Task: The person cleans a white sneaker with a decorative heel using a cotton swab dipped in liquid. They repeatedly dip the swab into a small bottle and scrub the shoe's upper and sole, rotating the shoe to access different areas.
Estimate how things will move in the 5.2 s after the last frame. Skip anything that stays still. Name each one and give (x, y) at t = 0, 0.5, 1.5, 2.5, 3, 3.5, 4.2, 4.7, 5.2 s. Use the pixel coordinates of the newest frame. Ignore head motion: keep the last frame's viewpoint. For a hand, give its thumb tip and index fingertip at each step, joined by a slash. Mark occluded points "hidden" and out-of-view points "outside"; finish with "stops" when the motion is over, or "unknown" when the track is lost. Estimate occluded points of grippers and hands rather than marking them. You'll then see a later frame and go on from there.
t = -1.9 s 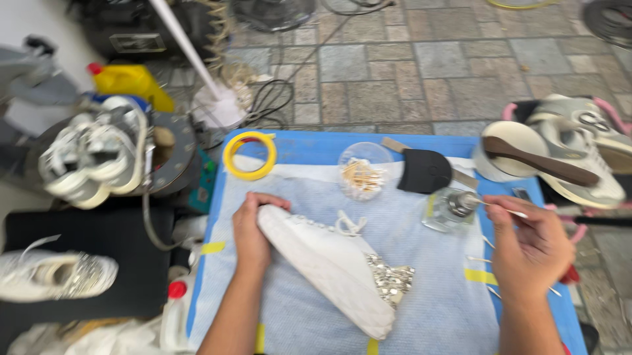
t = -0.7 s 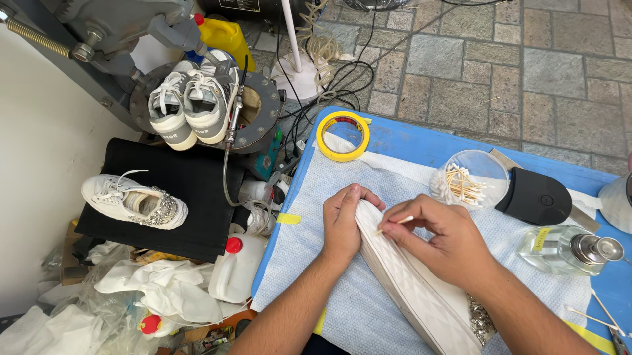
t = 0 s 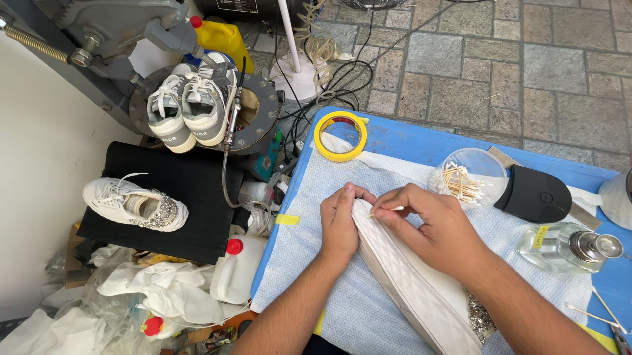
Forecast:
white sneaker with jeweled heel: (417, 284) (417, 282) (411, 284) (402, 255) (410, 290) (388, 264) (381, 261) (395, 274) (413, 266)
cotton swab: (389, 209) (394, 239) (397, 247) (394, 263) (398, 244) (396, 249) (392, 256) (492, 306) (545, 298)
left hand: (346, 185)/(372, 203) (344, 186)/(371, 202) (342, 186)/(370, 204) (341, 189)/(369, 205) (341, 192)/(369, 207) (341, 193)/(370, 208) (337, 192)/(365, 206) (295, 208)/(331, 214) (327, 243)/(336, 233)
right hand: (382, 222)/(385, 214) (387, 245)/(391, 239) (388, 255)/(399, 247) (385, 268)/(400, 271) (393, 251)/(396, 249) (386, 258)/(401, 261) (384, 259)/(393, 255) (514, 315)/(502, 318) (496, 270)/(488, 273)

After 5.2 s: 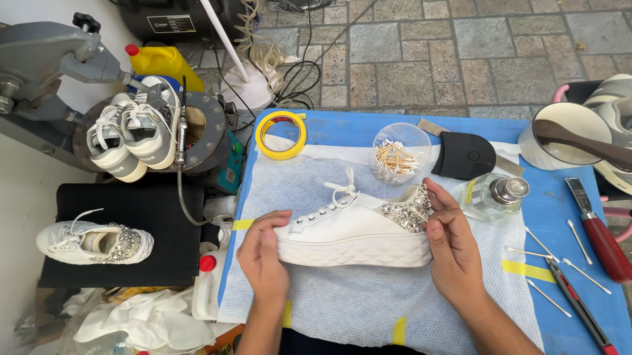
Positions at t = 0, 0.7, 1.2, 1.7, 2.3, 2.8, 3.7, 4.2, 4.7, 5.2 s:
white sneaker with jeweled heel: (357, 235) (368, 234) (378, 233) (365, 236) (375, 235) (371, 234) (371, 231) stops
cotton swab: (476, 239) (544, 208) (552, 204) (531, 225) (515, 239) (378, 270) (353, 263) (348, 257) (355, 245) (376, 246)
left hand: (273, 230)/(283, 220) (334, 272)/(325, 215) (349, 271)/(330, 213) (346, 275)/(332, 212) (352, 273)/(334, 212) (353, 269)/(334, 209) (350, 270)/(336, 211) stops
right hand: (431, 223)/(425, 227) (538, 209)/(545, 214) (550, 207)/(562, 214) (513, 218)/(519, 217) (498, 237)/(506, 234) (386, 283)/(387, 267) (362, 277)/(357, 257) (362, 272)/(352, 253) (360, 264)/(341, 247) (377, 263)/(365, 246)

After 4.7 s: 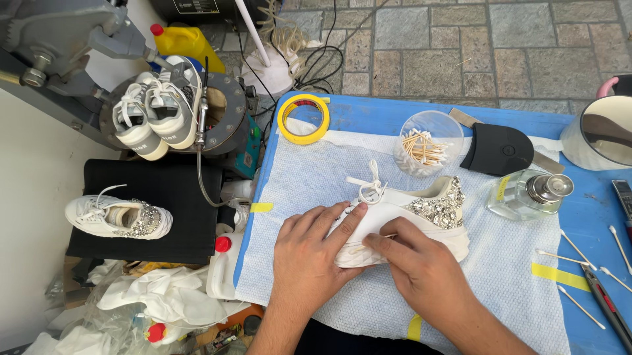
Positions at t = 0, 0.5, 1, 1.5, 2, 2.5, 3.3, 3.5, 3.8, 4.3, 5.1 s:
cotton swab: (380, 240) (403, 242) (390, 243) (395, 243) (406, 238) (398, 252) (374, 266) (368, 266) (368, 264) (412, 244) (389, 256)
right hand: (385, 259)/(366, 240) (404, 259)/(391, 241) (398, 259)/(379, 241) (391, 261)/(375, 246) (401, 254)/(388, 240) (386, 264)/(380, 251) (375, 278)/(381, 262) (372, 276)/(379, 262) (376, 274)/(375, 259) (399, 256)/(394, 240) (391, 263)/(394, 247)

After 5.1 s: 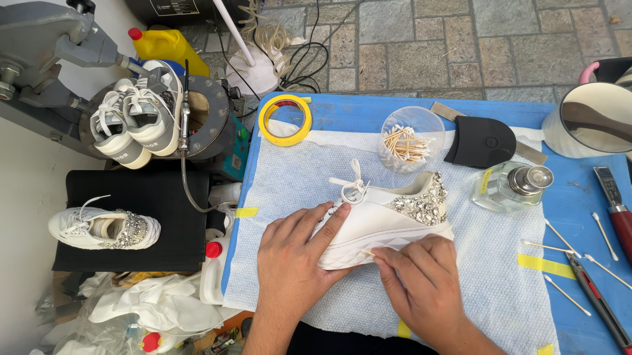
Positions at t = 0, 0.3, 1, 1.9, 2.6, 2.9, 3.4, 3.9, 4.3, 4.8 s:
cotton swab: (373, 254) (364, 256) (368, 252) (565, 180) (386, 276) (383, 277) (375, 279) (407, 273) stops
right hand: (375, 262)/(377, 246) (368, 264)/(369, 248) (369, 260)/(371, 247) (572, 187)/(580, 189) (378, 278)/(383, 261) (376, 276)/(380, 264) (368, 274)/(373, 261) (391, 269)/(397, 260) (385, 272)/(393, 267) (386, 269)/(395, 271)

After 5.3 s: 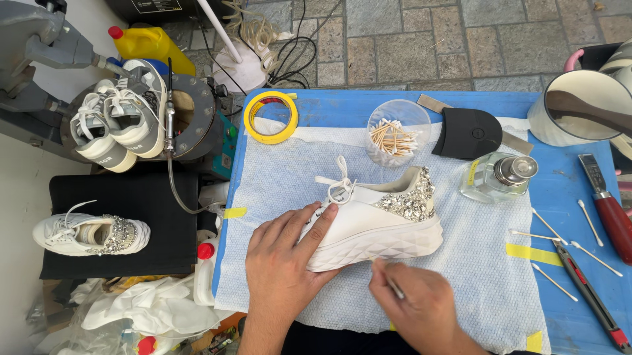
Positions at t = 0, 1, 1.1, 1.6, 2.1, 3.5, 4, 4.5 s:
cotton swab: (388, 278) (397, 282) (406, 280) (402, 277) (407, 278) (410, 265) (408, 262) (427, 249)
left hand: (349, 263)/(333, 205) (353, 265)/(333, 204) (352, 265)/(333, 204) (351, 266)/(333, 204) (351, 268)/(331, 207) (364, 278)/(343, 198) stops
right hand: (372, 271)/(382, 273) (390, 272)/(401, 276) (391, 271)/(401, 273) (388, 271)/(398, 275) (394, 271)/(404, 275) (397, 261)/(405, 258) (395, 262)/(403, 258) (431, 252)/(437, 248)

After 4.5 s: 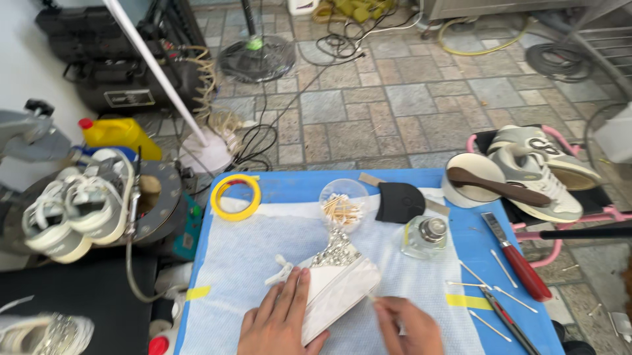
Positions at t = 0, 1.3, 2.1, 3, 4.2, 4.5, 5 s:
cotton swab: (378, 304) hidden (362, 316) (366, 319) (368, 317) (377, 310) (372, 315)
right hand: (382, 306)/(387, 301) (410, 292)/(415, 292) (354, 316)/(358, 309) (357, 312)/(361, 307) (358, 319)/(362, 310) (363, 310)/(367, 301) (364, 309)/(367, 299)

